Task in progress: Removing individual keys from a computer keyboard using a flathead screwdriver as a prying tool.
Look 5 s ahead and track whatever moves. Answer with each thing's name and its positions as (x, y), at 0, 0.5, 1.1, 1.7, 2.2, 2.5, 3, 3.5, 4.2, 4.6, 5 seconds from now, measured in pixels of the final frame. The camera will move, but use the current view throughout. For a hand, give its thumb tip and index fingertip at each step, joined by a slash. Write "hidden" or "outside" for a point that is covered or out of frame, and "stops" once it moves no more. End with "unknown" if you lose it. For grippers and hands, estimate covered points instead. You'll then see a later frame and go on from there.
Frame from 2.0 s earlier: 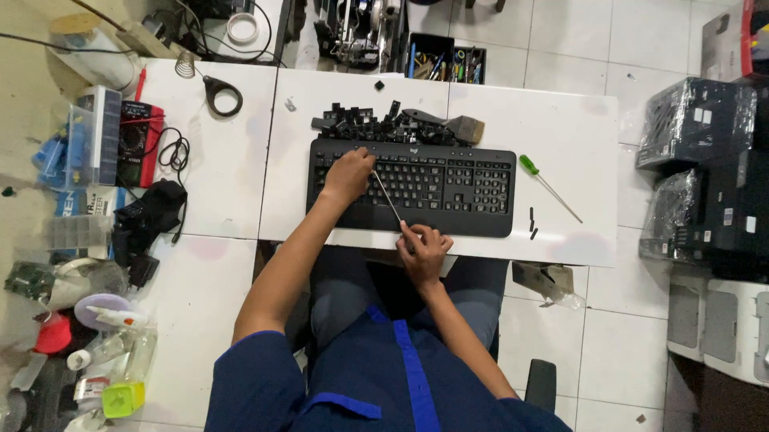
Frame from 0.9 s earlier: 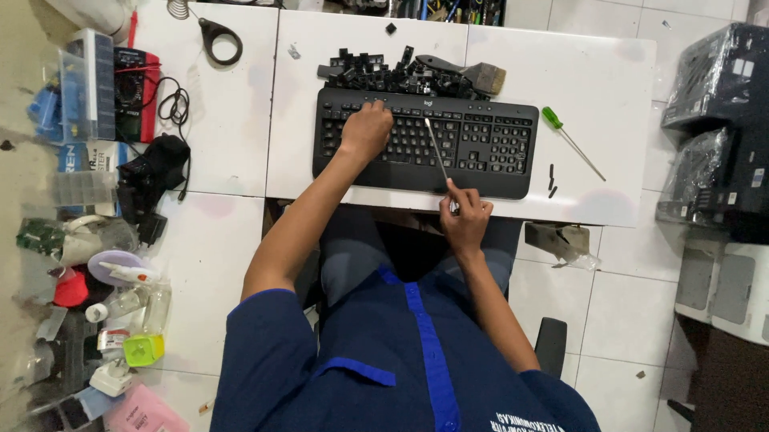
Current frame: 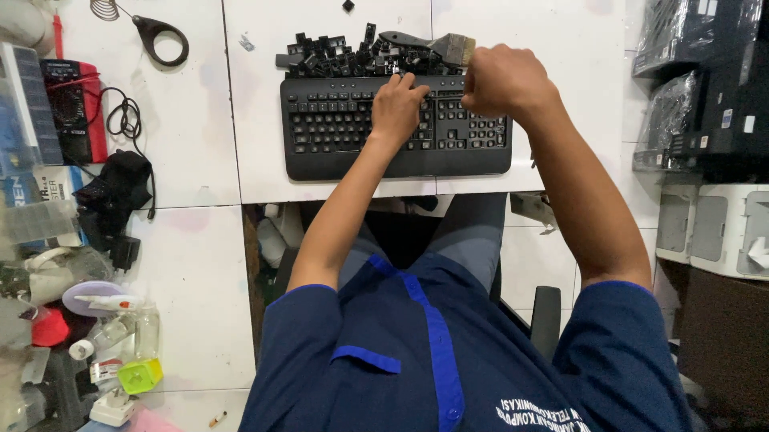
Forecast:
flathead screwdriver with black and green handle: (454, 96) (450, 120) (445, 144) (441, 147) (456, 99) (440, 88) (445, 132) (438, 142) (443, 112) (438, 132) (431, 135)
left hand: (408, 97)/(425, 91) (406, 96)/(416, 100) (416, 94)/(423, 99) (417, 96)/(423, 93) (415, 93)/(422, 92) (412, 96)/(422, 95) (411, 92)/(420, 95) (386, 111)/(392, 85) (383, 103)/(400, 93) (393, 100)/(398, 92) (386, 101)/(391, 93)
right hand: (470, 98)/(470, 99) (449, 107)/(444, 116) (450, 180)/(450, 154) (446, 178)/(445, 158) (475, 106)/(470, 112) (458, 75)/(467, 71) (456, 167)/(451, 138) (450, 171)/(444, 151) (460, 119)/(451, 118) (456, 155)/(445, 141) (447, 156)/(436, 143)

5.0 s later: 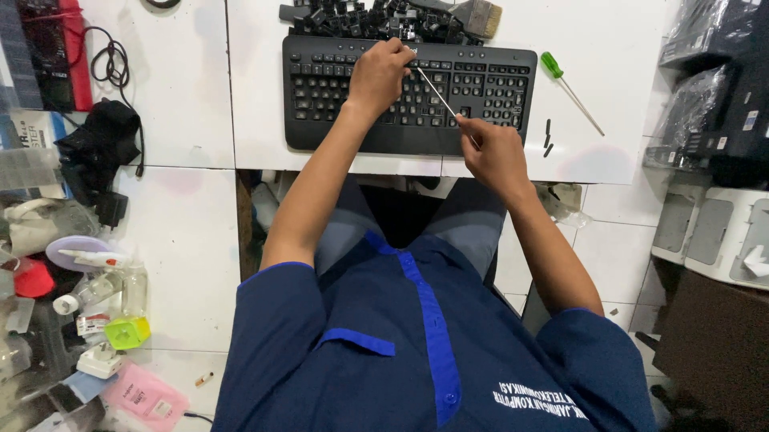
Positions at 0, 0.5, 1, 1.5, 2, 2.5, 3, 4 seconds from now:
flathead screwdriver with black and green handle: (451, 110) (452, 80) (433, 114) (424, 120) (402, 124) (388, 127) (386, 126) (509, 95)
left hand: (404, 68)/(410, 58) (400, 65)/(413, 57) (395, 68)/(411, 59) (379, 67)/(389, 47) (351, 83)/(350, 59) (349, 85)/(357, 63) (350, 75)/(360, 63) (311, 102)/(283, 81)
right hand: (465, 135)/(455, 120) (469, 88)/(459, 84) (446, 153)/(438, 120) (430, 149)/(428, 131) (417, 141)/(409, 128) (402, 147)/(394, 136) (403, 148)/(391, 136) (506, 127)/(506, 115)

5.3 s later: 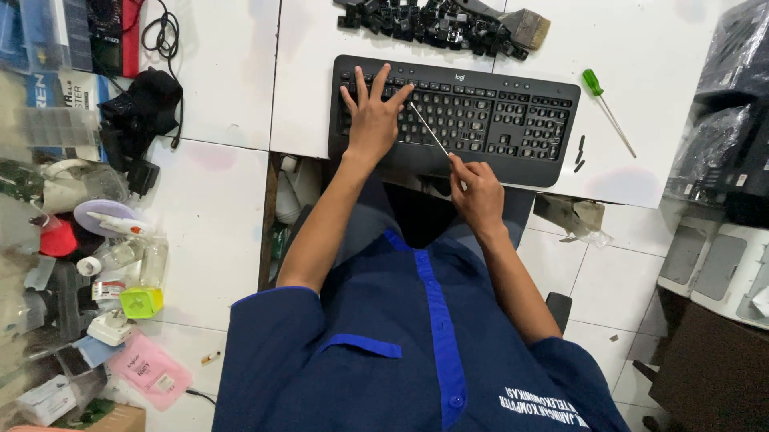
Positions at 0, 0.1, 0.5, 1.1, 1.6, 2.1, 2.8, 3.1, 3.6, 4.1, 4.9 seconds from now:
left hand: (394, 109)/(412, 87) (393, 108)/(411, 90) (386, 107)/(408, 86) (391, 105)/(405, 92) (397, 69)/(396, 55) (378, 88)/(379, 73) (402, 109)/(405, 116) (403, 92)/(410, 98) (396, 97)/(410, 78) (393, 98)/(411, 83) (394, 95)/(408, 84)
right hand: (456, 172)/(449, 155) (456, 171)/(450, 152) (458, 164)/(448, 152) (458, 161)/(449, 152) (462, 164)/(451, 151) (460, 163)/(451, 150) (456, 170)/(453, 160) (452, 178)/(452, 165) (465, 190)/(458, 169) (463, 184)/(458, 164) (458, 188)/(454, 166)

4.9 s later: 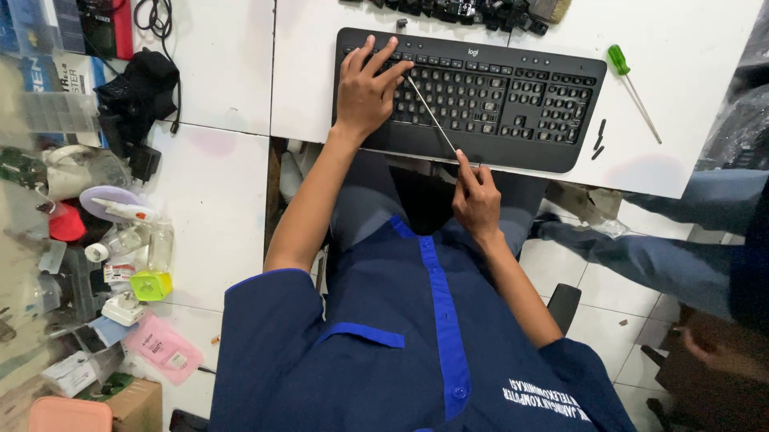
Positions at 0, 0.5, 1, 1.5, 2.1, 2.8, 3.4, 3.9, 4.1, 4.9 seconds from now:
left hand: (396, 74)/(411, 61) (395, 74)/(409, 62) (397, 74)/(409, 61) (397, 73)/(410, 61) (403, 75)/(411, 63) (405, 77)/(412, 64) (398, 65)/(405, 46) (400, 21)/outside (394, 63)/(396, 48) (396, 77)/(404, 61)

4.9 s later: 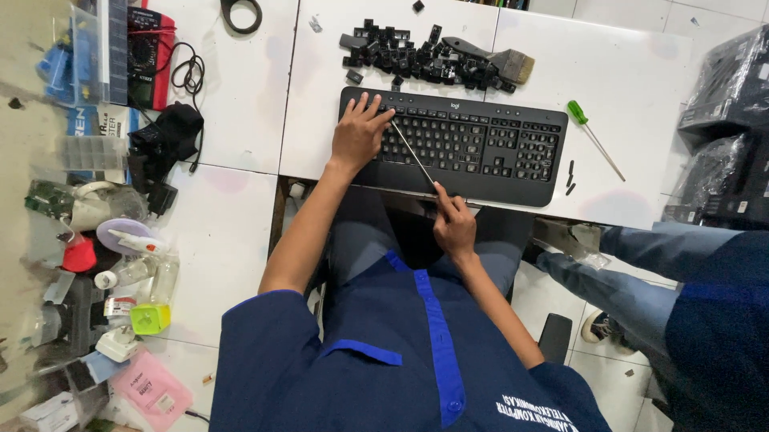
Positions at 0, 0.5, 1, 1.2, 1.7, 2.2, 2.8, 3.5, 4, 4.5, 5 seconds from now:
flathead screwdriver with black and green handle: (427, 174) (426, 175) (421, 174) (421, 174) (417, 176) (417, 177) (417, 178) (416, 179) (422, 180) (412, 176) (409, 176)
left hand: (389, 123)/(395, 110) (388, 122)/(392, 112) (385, 85)/(388, 70) (378, 96)/(383, 81) (381, 124)/(385, 112) (373, 124)/(386, 110) (373, 123)/(383, 111) (373, 124)/(382, 111) (374, 90)/(381, 80) (359, 124)/(369, 111) (356, 128)/(374, 110)
right hand: (442, 205)/(434, 183) (440, 211)/(432, 187) (440, 203)/(432, 183) (439, 201)/(431, 180) (431, 208)/(421, 186) (431, 209)/(421, 187) (430, 213)/(422, 190) (427, 210)/(419, 188) (432, 206)/(431, 190) (428, 205)/(421, 185) (427, 206)/(417, 188)

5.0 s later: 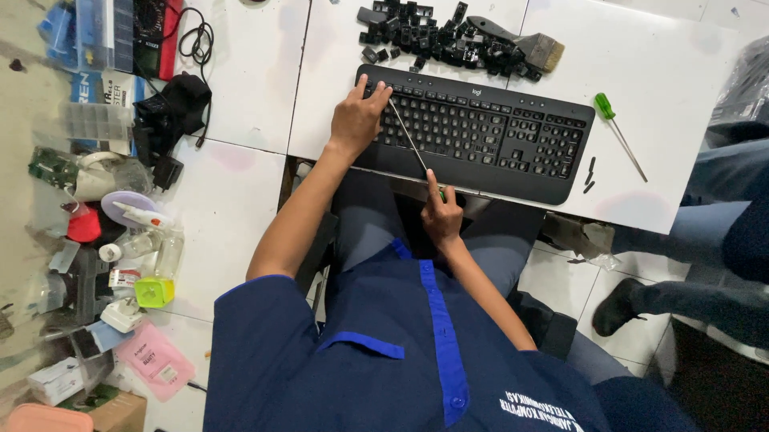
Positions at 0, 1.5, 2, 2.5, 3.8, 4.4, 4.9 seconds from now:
left hand: (369, 105)/(389, 87) (372, 100)/(380, 87) (368, 102)/(379, 88) (376, 100)/(381, 88) (390, 59)/(390, 47) (365, 102)/(372, 88) (369, 102)/(374, 90)
right hand: (437, 192)/(429, 172) (427, 192)/(418, 168) (427, 194)/(421, 169) (427, 193)/(420, 168) (427, 189)/(420, 166) (429, 189)/(417, 165) (423, 186)/(410, 165)

